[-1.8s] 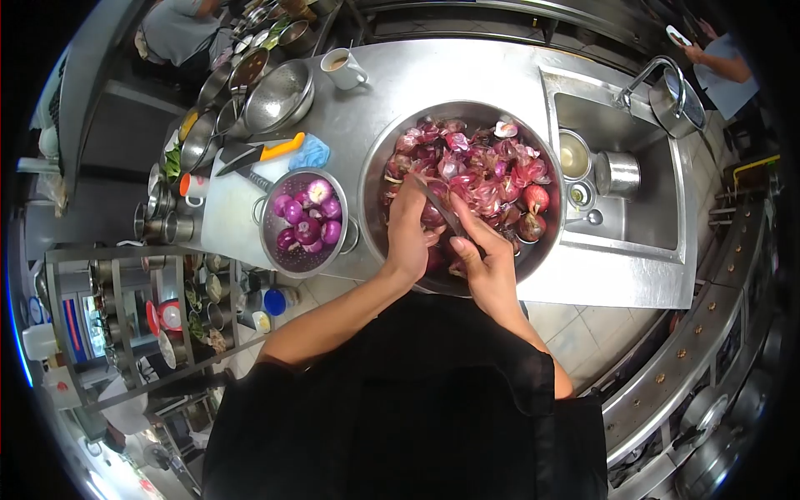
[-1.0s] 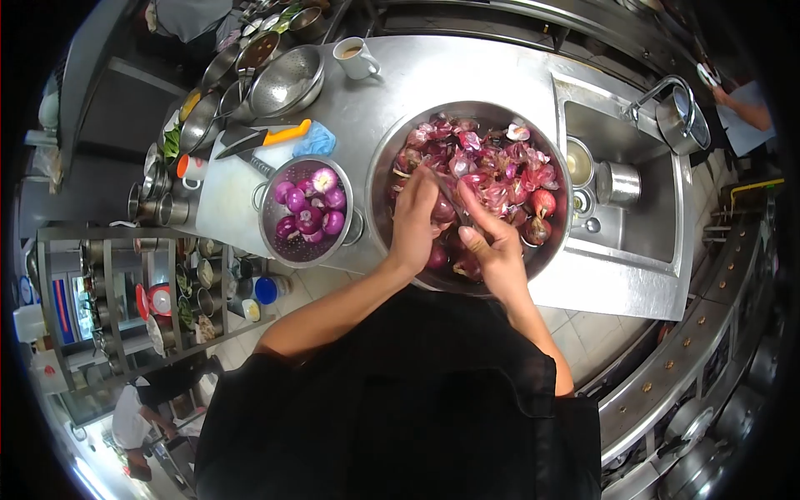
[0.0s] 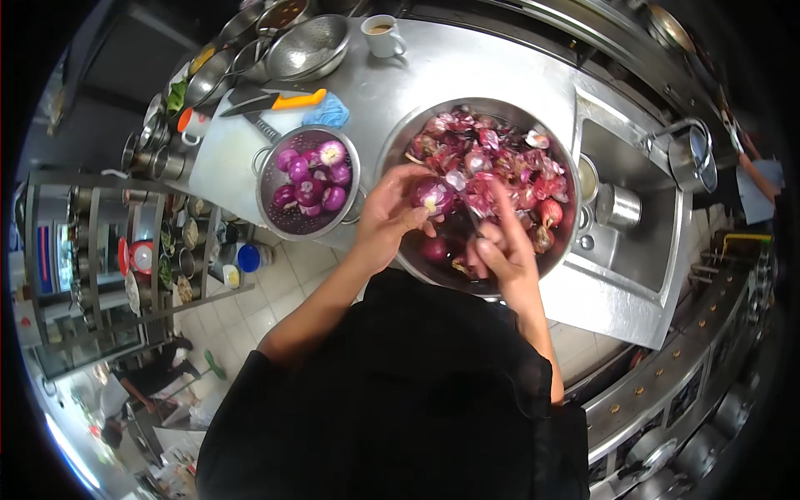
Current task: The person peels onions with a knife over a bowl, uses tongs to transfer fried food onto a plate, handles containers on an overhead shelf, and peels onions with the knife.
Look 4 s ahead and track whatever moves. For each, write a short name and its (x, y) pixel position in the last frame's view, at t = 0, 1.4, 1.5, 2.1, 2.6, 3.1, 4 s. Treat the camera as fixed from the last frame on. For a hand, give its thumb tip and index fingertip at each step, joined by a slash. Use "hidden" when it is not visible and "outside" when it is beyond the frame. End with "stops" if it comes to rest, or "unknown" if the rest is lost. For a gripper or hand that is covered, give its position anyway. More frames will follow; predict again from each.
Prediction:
small paring knife: (474, 222) (506, 210) (508, 209) (513, 193) (477, 203) (538, 203) (479, 213)
red onion: (432, 197) (467, 192) (466, 191) (456, 190) (455, 185) (449, 190) (457, 185)
left hand: (430, 207)/(429, 170) (451, 186)/(465, 164) (447, 183)/(465, 166) (435, 172)/(468, 165) (465, 194)/(472, 163) (424, 181)/(459, 161) (466, 201)/(453, 160)
right hand: (480, 243)/(490, 189) (500, 238)/(506, 204) (502, 235)/(508, 202) (510, 219)/(515, 185) (486, 234)/(483, 196) (536, 233)/(545, 189) (483, 241)/(488, 202)

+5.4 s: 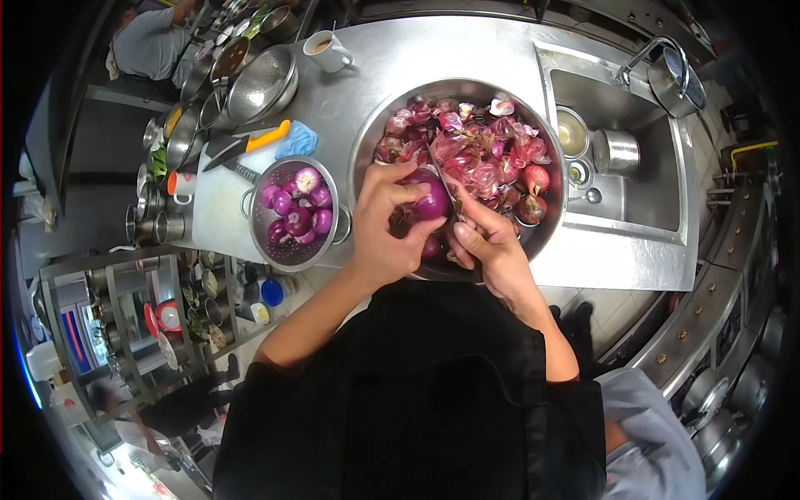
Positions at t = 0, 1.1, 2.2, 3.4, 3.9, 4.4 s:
small paring knife: (452, 204) (510, 169) (531, 216) (447, 208) (440, 216) (446, 206)
red onion: (426, 196) (401, 183) (290, 200) stops
red onion: (430, 247) (430, 247) (431, 247) (401, 190) (410, 205) (418, 204)
left hand: (439, 218)/(421, 191) (395, 191)/(396, 153) (432, 259)/(433, 226) (403, 199)/(394, 159) (429, 225)/(400, 174) (435, 220)/(407, 167)
right hand: (454, 229)/(448, 186) (512, 198)/(504, 173) (540, 233)/(550, 189) (464, 236)/(466, 196) (451, 247)/(449, 204) (451, 230)/(445, 195)

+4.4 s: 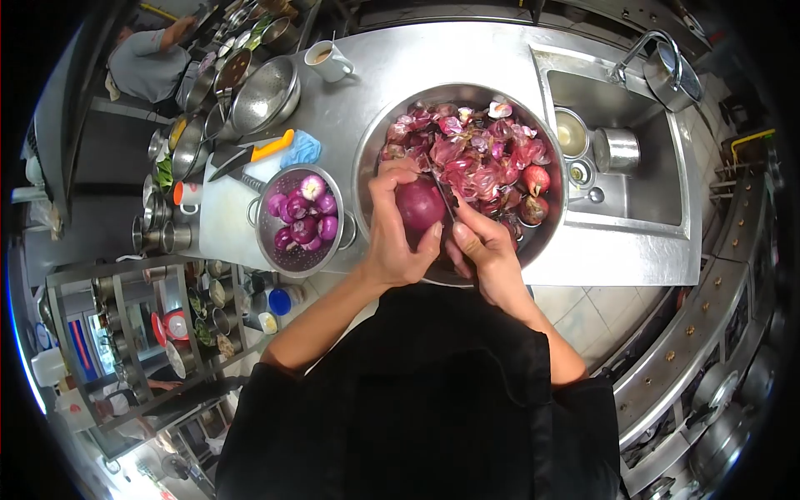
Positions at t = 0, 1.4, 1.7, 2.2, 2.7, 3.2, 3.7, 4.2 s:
small paring knife: (448, 206) (471, 205) (433, 218) (429, 219) (442, 211) (451, 209) (461, 207) (545, 192)
red onion: (419, 204) (406, 188) (408, 191) (403, 202) (418, 206) (445, 193) (421, 208) (392, 216)
left hand: (437, 220)/(407, 169) (392, 186)/(406, 161) (393, 193)/(399, 165) (384, 189)/(397, 174) (419, 211)/(417, 184) (386, 200)/(403, 170) (432, 229)/(428, 178) (386, 238)/(402, 184)
right hand: (453, 230)/(446, 196) (479, 224)/(486, 189) (449, 237)/(450, 198) (441, 239)/(437, 199) (448, 225)/(441, 191) (472, 202)/(467, 176) (477, 219)/(449, 198) (556, 198)/(536, 188)

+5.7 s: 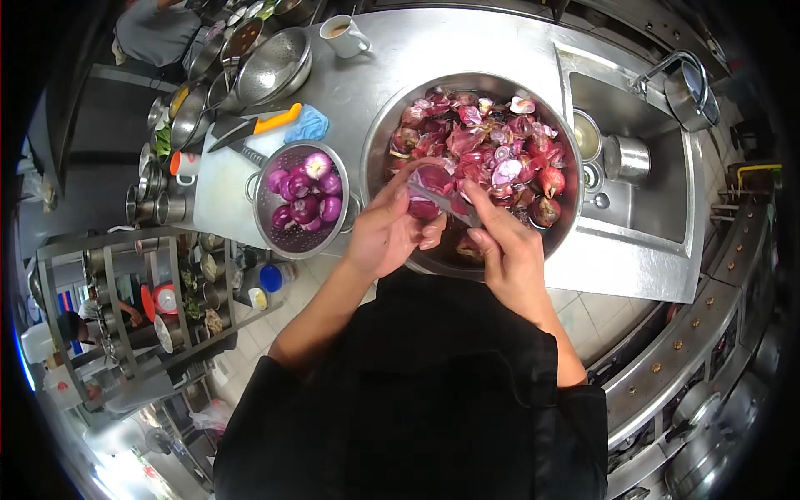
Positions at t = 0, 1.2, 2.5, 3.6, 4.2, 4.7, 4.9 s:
small paring knife: (450, 207) (460, 217) (458, 217) (458, 208) (525, 186) (471, 198) (525, 185)
red onion: (429, 191) (428, 192) (434, 197) (437, 207) (440, 201) (438, 203) (432, 201)
left hand: (403, 190)/(439, 164) (450, 233)/(430, 163) (446, 233)/(434, 166) (442, 245)/(437, 173) (439, 222)/(437, 168) (427, 216)/(433, 165) (424, 230)/(423, 157)
right hand: (481, 234)/(472, 187) (491, 241)/(488, 193) (492, 242)/(478, 197) (486, 236)/(476, 202) (527, 203)/(521, 172) (488, 235)/(474, 203) (527, 207)/(524, 172)

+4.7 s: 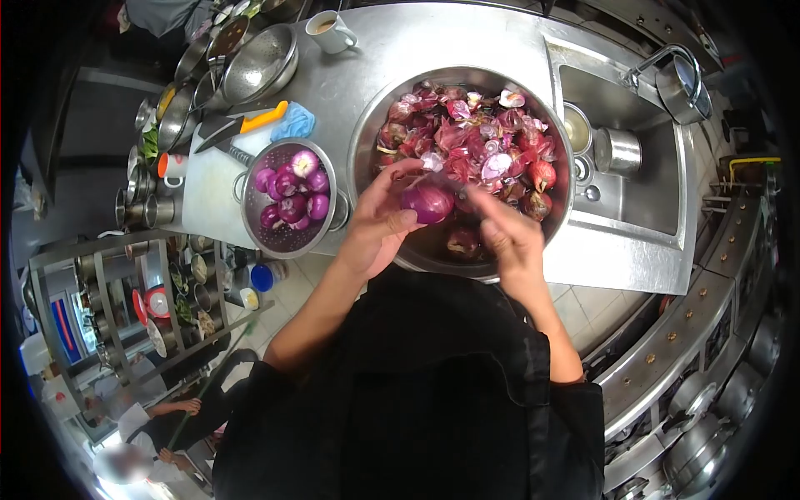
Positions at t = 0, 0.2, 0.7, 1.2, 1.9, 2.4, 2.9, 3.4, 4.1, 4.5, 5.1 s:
small paring knife: (460, 194) (516, 179) (443, 226) (509, 194) (455, 215) (436, 223) (486, 214) (433, 209) (436, 204) (456, 201) (443, 220)
red onion: (426, 200) (420, 198) (410, 194) (408, 197) (416, 202) (422, 205) (426, 209) (423, 204) (424, 203) (424, 199) (415, 202)
left hand: (415, 214)/(420, 161) (412, 227)/(410, 153) (380, 203)/(410, 157) (389, 217)/(400, 146) (407, 222)/(413, 170) (413, 222)/(419, 176) (415, 229)/(424, 183) (418, 220)/(424, 177) (425, 223)/(424, 177) (416, 213)/(419, 177) (411, 213)/(414, 177)
right hand: (478, 231)/(463, 199) (518, 202)/(514, 167) (466, 250)/(464, 192) (510, 226)/(503, 180) (484, 234)/(483, 188) (475, 250)/(461, 205) (490, 224)/(480, 187) (477, 244)/(456, 206) (478, 239)/(461, 196) (486, 228)/(491, 188) (476, 243)/(471, 192)

